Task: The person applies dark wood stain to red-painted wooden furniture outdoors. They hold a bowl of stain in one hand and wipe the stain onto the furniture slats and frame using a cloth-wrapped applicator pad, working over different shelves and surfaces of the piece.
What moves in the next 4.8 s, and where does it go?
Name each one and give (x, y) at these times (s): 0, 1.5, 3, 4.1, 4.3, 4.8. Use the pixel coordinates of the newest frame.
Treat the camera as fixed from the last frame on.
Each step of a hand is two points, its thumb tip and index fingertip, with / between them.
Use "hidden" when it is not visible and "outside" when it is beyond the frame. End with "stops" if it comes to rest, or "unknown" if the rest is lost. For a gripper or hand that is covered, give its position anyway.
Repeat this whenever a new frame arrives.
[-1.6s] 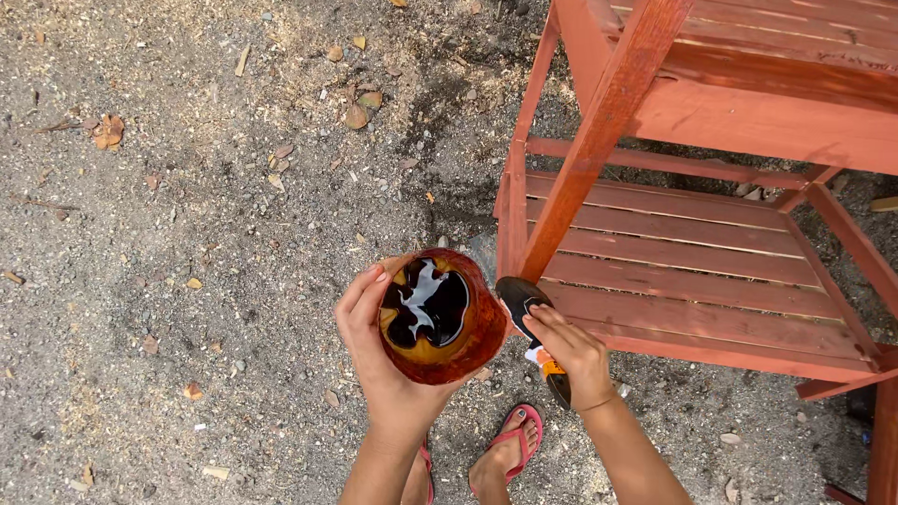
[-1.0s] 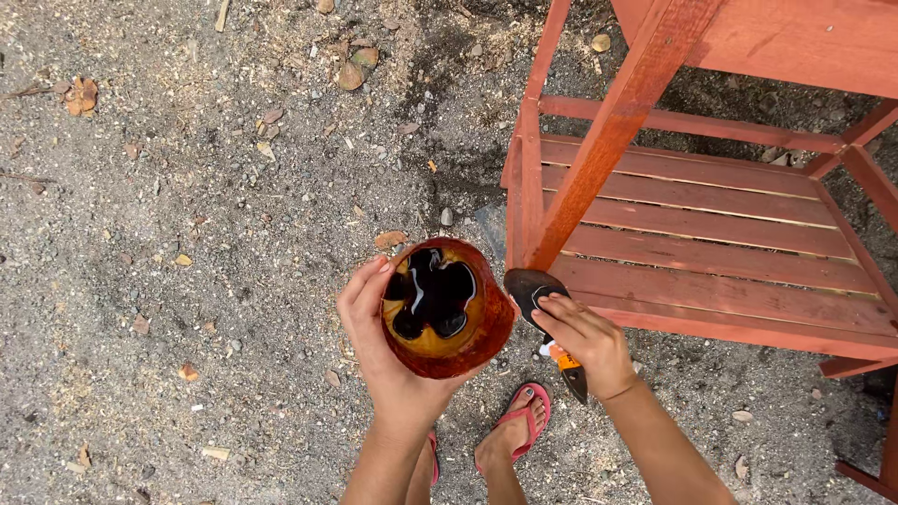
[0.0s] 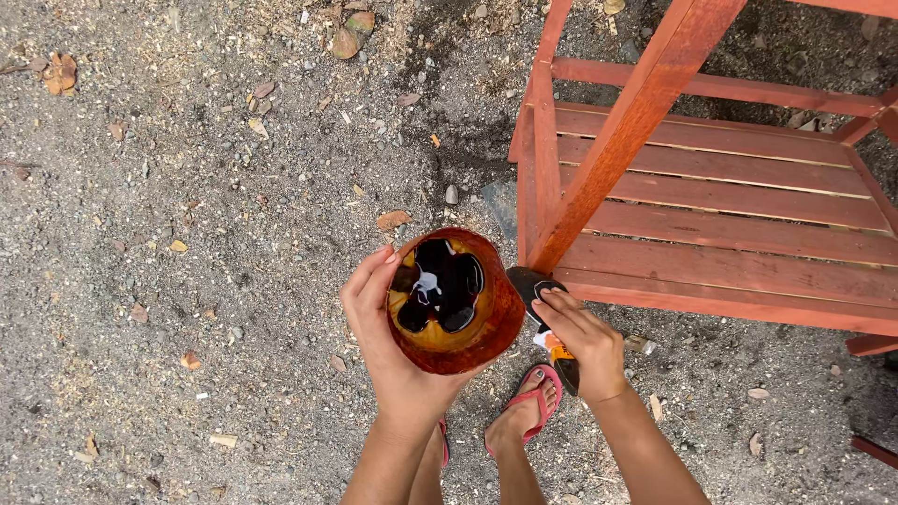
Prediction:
amber plastic stain cup: (453, 300) (508, 304) (556, 297) (549, 205) (547, 199) (557, 196)
cloth-wrapped brush with orange and black handle: (549, 328) (608, 266) (716, 130) (714, 155) (666, 225) (664, 202)
left hand: (509, 337)/(390, 258) (558, 348)/(447, 259) (637, 338)/(494, 245) (621, 267)/(483, 140) (614, 260)/(485, 129) (618, 258)/(511, 130)
right hand: (557, 334)/(543, 306) (594, 265)/(612, 259) (723, 126)/(706, 129) (724, 130)/(716, 133) (664, 211)/(665, 214) (662, 188)/(661, 186)

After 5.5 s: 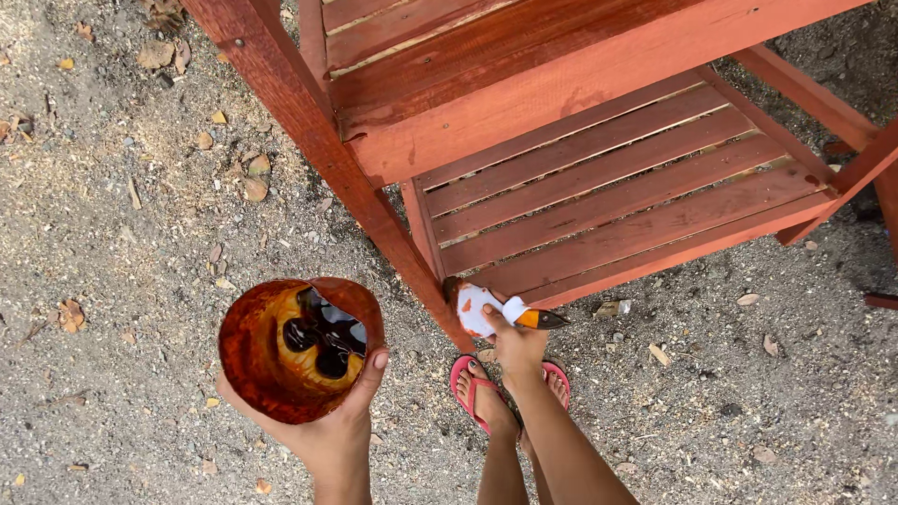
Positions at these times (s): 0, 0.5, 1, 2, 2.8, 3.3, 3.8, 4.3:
amber plastic stain cup: (300, 349) (316, 353) (326, 352) (360, 352) (303, 344) (242, 319) hidden hidden
cloth-wrapped brush with orange and black handle: (498, 309) (487, 302) (497, 314) (485, 260) (512, 160) (804, 56) hidden hidden
left hand: (379, 351)/(241, 343) (392, 359)/(261, 345) (399, 357)/(268, 350) (428, 334)/(303, 358) (399, 318)/(235, 362) (385, 319)/(31, 312) unknown
right hand: (484, 309)/(491, 293) (472, 300)/(484, 289) (481, 307)/(488, 294) (467, 258)/(468, 246) (493, 181)/(494, 135) (683, 116)/outside unknown

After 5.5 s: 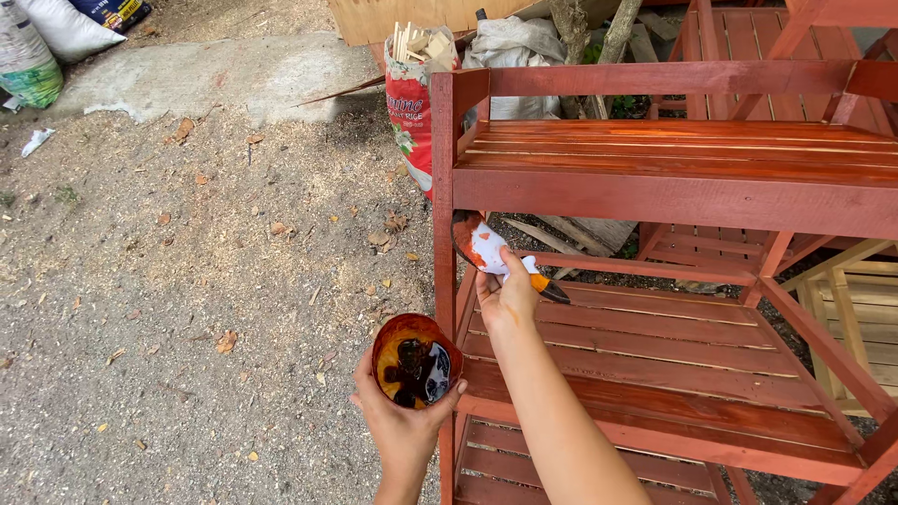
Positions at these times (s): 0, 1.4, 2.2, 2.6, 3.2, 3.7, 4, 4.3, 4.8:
amber plastic stain cup: (417, 362) (390, 351) (384, 369) (378, 385) (382, 392) (399, 388) (389, 403) (410, 389) (412, 417)
cloth-wrapped brush with orange and black handle: (504, 258) (507, 305) (505, 274) (495, 353) (494, 360) (536, 379) (473, 376) (534, 396) (625, 409)
left hand: (461, 384)/(376, 346) (438, 366)/(355, 337) (432, 385)/(351, 355) (427, 401)/(339, 369) (430, 409)/(344, 379) (446, 409)/(362, 372) (439, 423)/(354, 387) (457, 412)/(375, 376) (456, 444)/(377, 399)
right hand: (505, 240)/(501, 240) (501, 293)/(505, 297) (501, 261)/(509, 261) (481, 339)/(489, 340) (479, 344)/(492, 341) (517, 376)/(535, 375) (460, 367)/(476, 369) (527, 398)/(544, 389) (606, 406)/(623, 400)

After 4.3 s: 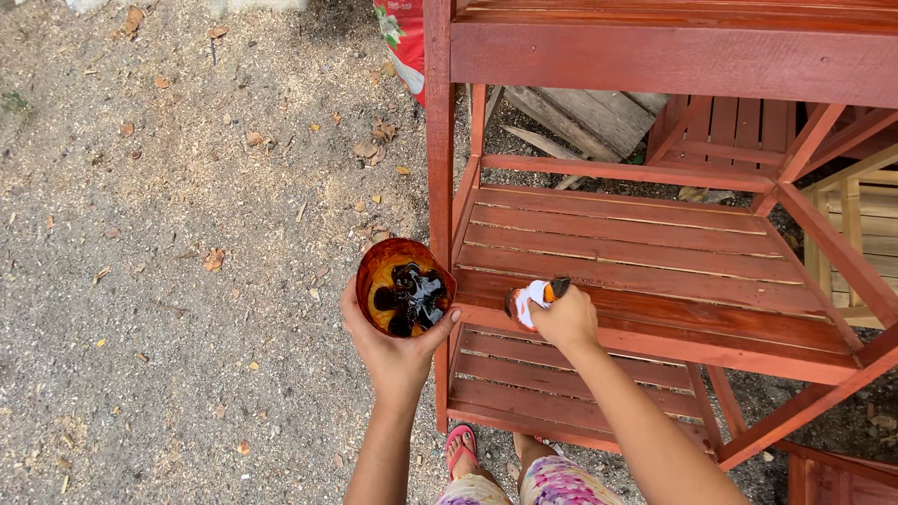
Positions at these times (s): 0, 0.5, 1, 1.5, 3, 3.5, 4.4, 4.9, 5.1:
amber plastic stain cup: (404, 288) (407, 317) (401, 345) (422, 322) (401, 300) (576, 270) (710, 268) (749, 277) (776, 283)
cloth-wrapped brush with orange and black handle: (533, 299) (628, 310) (532, 295) (608, 300) (484, 300) (720, 338) (686, 324) (836, 373) (729, 371)
left hand: (455, 311)/(365, 274) (454, 342)/(369, 299) (448, 372)/(366, 324) (472, 342)/(391, 306) (451, 314)/(366, 289) (618, 309)/(544, 248) (754, 311)/(674, 240) (794, 320)/(715, 248) (820, 331)/(737, 251)
right hand: (526, 300)/(544, 292) (609, 306)/(626, 300) (517, 308)/(515, 281) (591, 310)/(585, 289) (475, 301)/(460, 288) (699, 346)/(690, 322) (668, 323)/(660, 305) (820, 380)/(811, 351) (734, 370)/(715, 343)

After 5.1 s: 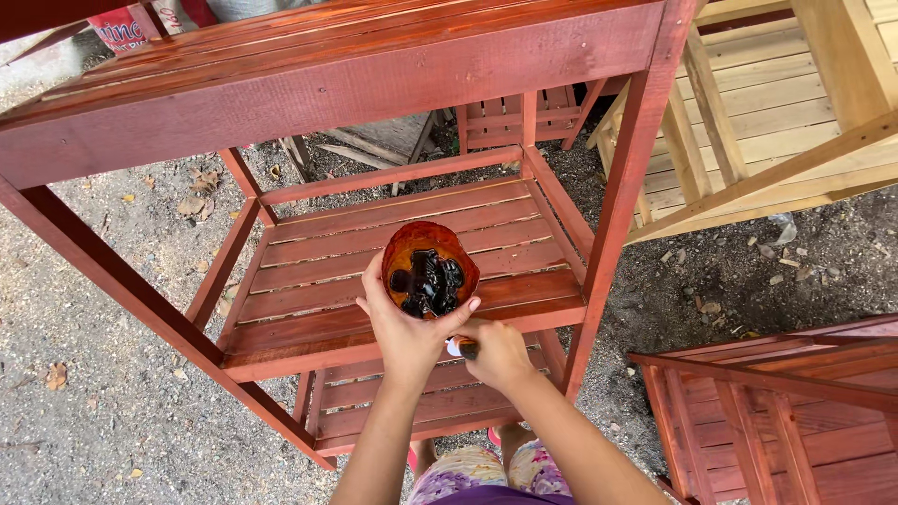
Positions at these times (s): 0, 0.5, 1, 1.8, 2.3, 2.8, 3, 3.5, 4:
amber plastic stain cup: (428, 271) (444, 276) (438, 284) (457, 311) (452, 347) (429, 360) (414, 352) (380, 346) (394, 386)
cloth-wrapped brush with orange and black handle: (460, 346) (555, 317) (564, 303) (658, 389) (483, 406) (464, 417) (463, 423) (598, 414) (527, 388)
left hand: (475, 300)/(387, 252) (491, 309)/(406, 253) (483, 322)/(395, 257) (481, 360)/(423, 268) (468, 373)/(424, 307) (437, 368)/(412, 340) (436, 381)/(395, 327) (415, 393)/(356, 313) (428, 416)/(366, 361)
right hand: (464, 344)/(444, 325) (552, 315)/(549, 293) (545, 303)/(550, 283) (613, 381)/(636, 340) (440, 408)/(446, 360) (418, 415)/(434, 377) (429, 433)/(433, 381) (600, 413)/(604, 395) (512, 380)/(530, 358)

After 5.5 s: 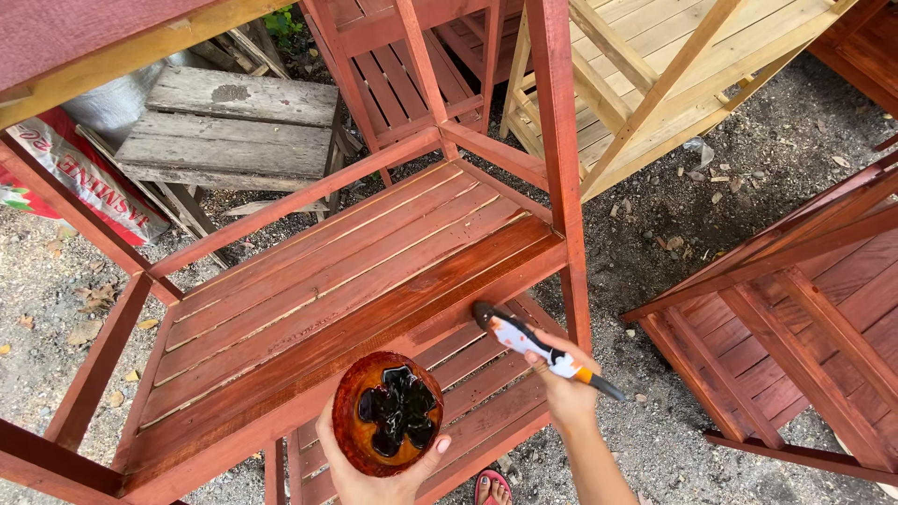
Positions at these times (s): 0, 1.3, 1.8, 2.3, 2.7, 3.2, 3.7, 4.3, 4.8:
amber plastic stain cup: (387, 414) (317, 458) (244, 502) (258, 486) (280, 469) (262, 483) (238, 484) outside outside
cloth-wrapped brush with orange and black handle: (542, 351) (418, 401) (543, 322) (406, 399) (573, 318) (516, 358) (493, 374) (393, 415) (279, 454)
left hand: (439, 436)/(349, 380) (380, 475)/(267, 440) outside/(192, 486) (326, 497)/(206, 474) (343, 483)/(231, 454) (325, 491)/(215, 465) (304, 492)/(193, 470) outside outside
right hand: (530, 347)/(541, 326) (406, 413)/(410, 388) (528, 323)/(549, 305) (411, 404)/(396, 389) (562, 316)/(571, 300) (514, 354)/(529, 336) (483, 367)/(500, 359) (390, 422)/(375, 393) (287, 469)/(256, 449)

